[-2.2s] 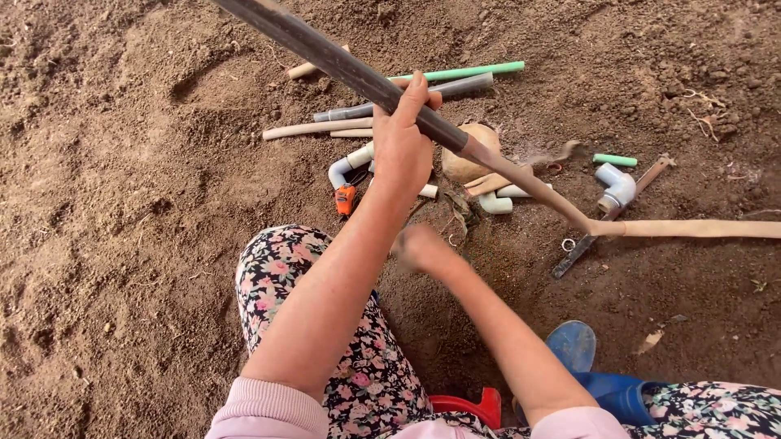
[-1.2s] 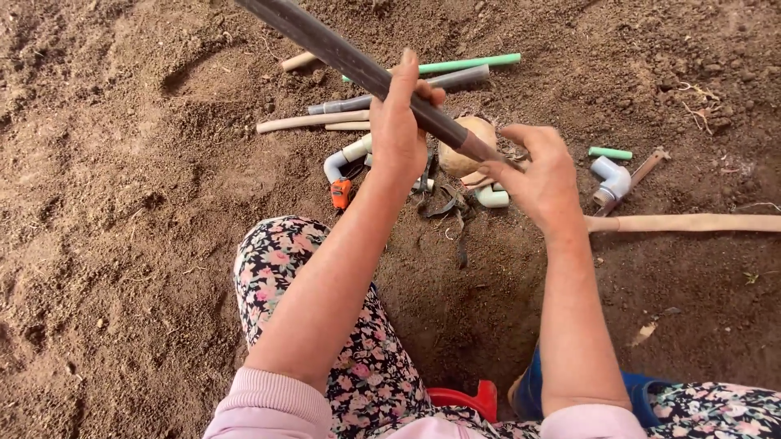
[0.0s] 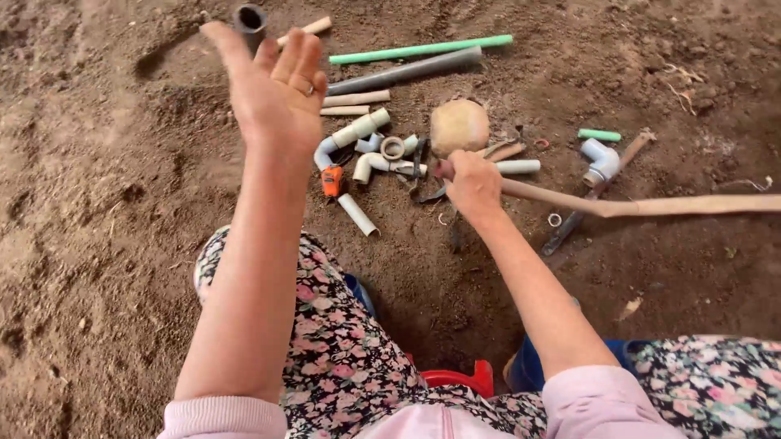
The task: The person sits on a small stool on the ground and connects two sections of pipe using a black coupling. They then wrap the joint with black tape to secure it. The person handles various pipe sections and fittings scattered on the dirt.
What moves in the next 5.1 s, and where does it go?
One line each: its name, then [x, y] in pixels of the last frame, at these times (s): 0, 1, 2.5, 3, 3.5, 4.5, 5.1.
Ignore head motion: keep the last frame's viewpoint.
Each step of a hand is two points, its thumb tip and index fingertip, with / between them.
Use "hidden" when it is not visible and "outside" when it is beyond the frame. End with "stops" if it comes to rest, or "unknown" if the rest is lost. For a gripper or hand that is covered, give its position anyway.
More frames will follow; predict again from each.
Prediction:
dark gray pipe: [251, 27] [395, 82] stops
tan flexible hose: [635, 207] [494, 170] [464, 193] [468, 185] [462, 123] [148, 44] [113, 96]
long dusty gray pipe: hidden outside [734, 207] [733, 200] [769, 184] [667, 171] [663, 131]
black wrapping tape strip: hidden [763, 195] [697, 203] [700, 195] [737, 174] [529, 131] [458, 108]
left hand: [206, 30]/[282, 26] [360, 53]/[354, 46] unknown
right hand: [454, 171]/[452, 175] [593, 182]/[602, 189] [550, 176]/[540, 188] [552, 174]/[543, 183] [560, 131]/[559, 129] [583, 125]/[554, 134] [547, 99]/[510, 104]

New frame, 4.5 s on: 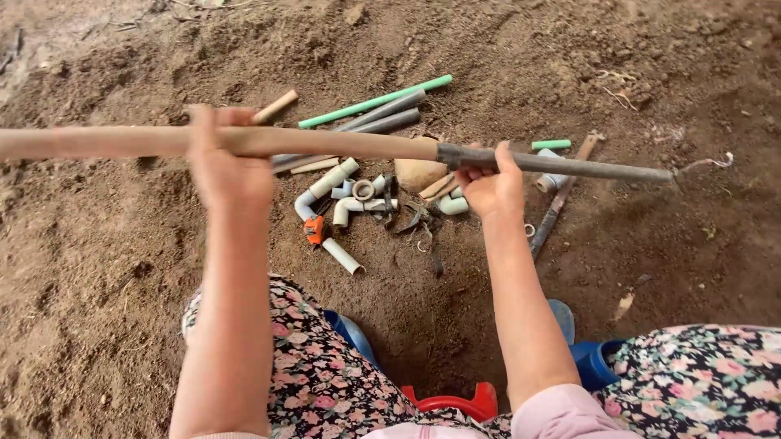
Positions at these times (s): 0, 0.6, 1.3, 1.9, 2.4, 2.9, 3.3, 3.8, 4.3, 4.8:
tan flexible hose: [134, 143] [113, 184] [118, 166] [128, 187] [124, 182] [181, 158] [168, 143] [148, 157] [132, 188] [137, 155]
long dusty gray pipe: [567, 166] [549, 135] [509, 163] [498, 160] [557, 177] [567, 224] [564, 219] [539, 177] [508, 117] [525, 145]
black wrapping tape strip: [451, 154] [389, 146] [418, 154] [403, 159] [417, 167] [434, 191] [431, 181] [411, 164] [385, 132] [398, 148]
left hand: [193, 104]/[218, 120] [350, 122]/[369, 125] [390, 138]/[381, 137] [368, 140]/[368, 155] [374, 146]/[377, 163] [390, 159]/[403, 180] [387, 156]/[390, 172] [361, 139]/[362, 149] [356, 137]/[347, 129] [373, 141]/[371, 138]
right hand: [507, 140]/[489, 151] [456, 127]/[433, 135] [442, 137]/[432, 144] [417, 183]/[411, 183] [445, 150]/[419, 144] [455, 160]/[432, 137] [424, 147]/[414, 152] [409, 156]/[404, 170] [478, 119]/[448, 142] [456, 150]/[449, 135]

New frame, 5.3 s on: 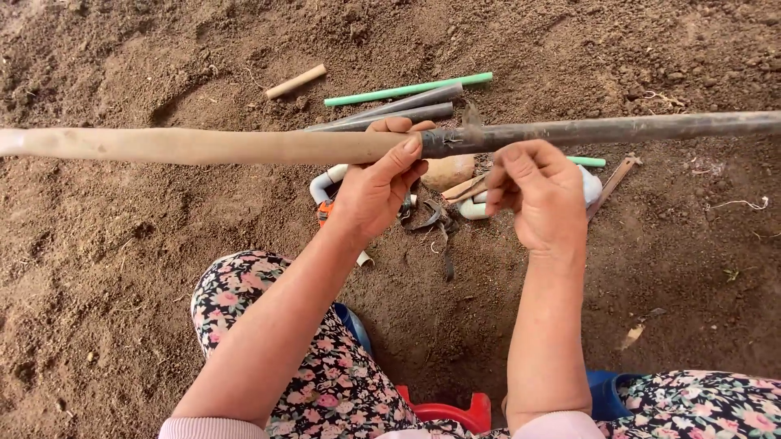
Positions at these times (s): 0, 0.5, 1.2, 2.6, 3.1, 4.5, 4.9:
tan flexible hose: [171, 145] [176, 113] [198, 71] [66, 80] [62, 32] [149, 17] [147, 48]
long dusty gray pipe: [610, 129] [599, 171] [570, 204] outside [731, 132] [683, 121] [675, 88]
black wrapping tape strip: [445, 140] [460, 163] [446, 168] [470, 137] [470, 111] [476, 98] [465, 88]
left hand: [416, 138]/[408, 122] [439, 155]/[427, 130] [417, 133]/[409, 129] [426, 88]/[432, 108] [436, 77]/[441, 83] [377, 23]/[409, 57] [360, 33]/[404, 59]
right hand: [511, 148]/[500, 156] [487, 148]/[494, 143] [450, 179]/[458, 152] [510, 133]/[503, 115] [497, 136]/[501, 103] [487, 125]/[480, 77] [477, 112]/[471, 70]

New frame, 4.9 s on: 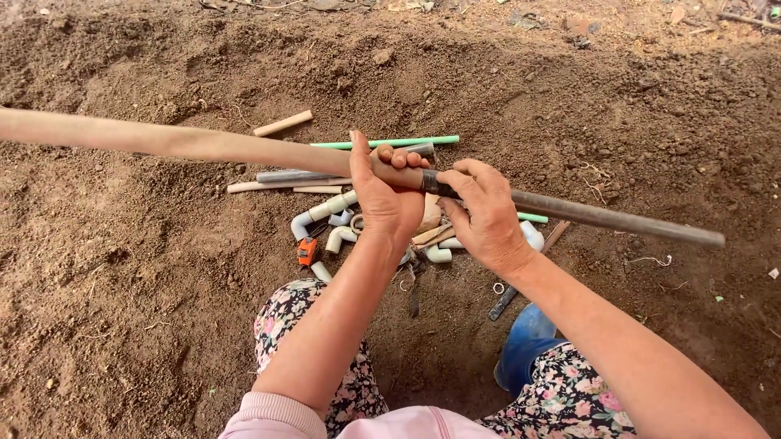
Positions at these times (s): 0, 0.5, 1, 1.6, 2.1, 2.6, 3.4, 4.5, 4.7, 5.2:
tan flexible hose: [171, 141] [163, 160] [164, 157] [165, 156] [167, 157] stops
long dusty gray pipe: [580, 213] [589, 203] [571, 206] [568, 208] [568, 208] [564, 210] [562, 211] [578, 204] [573, 203] [570, 203]
right hand: [441, 201]/[438, 173] [439, 196]/[437, 181] [441, 195]/[437, 186] [441, 195]/[435, 192] [442, 195]/[438, 192] [441, 197]/[437, 194] [442, 196]/[440, 202] [440, 195]/[431, 179] [441, 194]/[433, 183] [439, 192]/[431, 187]

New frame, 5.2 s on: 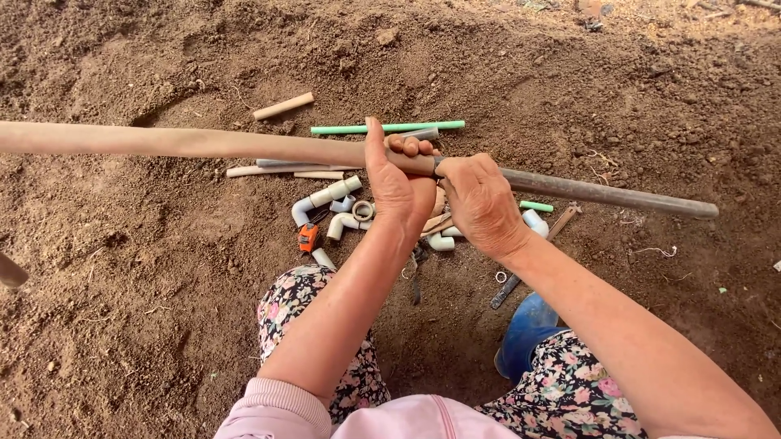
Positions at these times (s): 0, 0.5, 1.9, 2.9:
tan flexible hose: [171, 141] [173, 137] [172, 135] [209, 68]
long dusty gray pipe: [581, 190] [576, 193] [563, 195] [650, 251]
black wrapping tape strip: [438, 166] [441, 163] [439, 166] [467, 173]
left hand: [365, 122]/[395, 146] [363, 122]/[395, 146] [362, 123]/[395, 147] [397, 109]/[414, 129]
right hand: [445, 178]/[437, 173] [444, 181]/[436, 178] [445, 178]/[437, 185] [488, 200]/[483, 168]

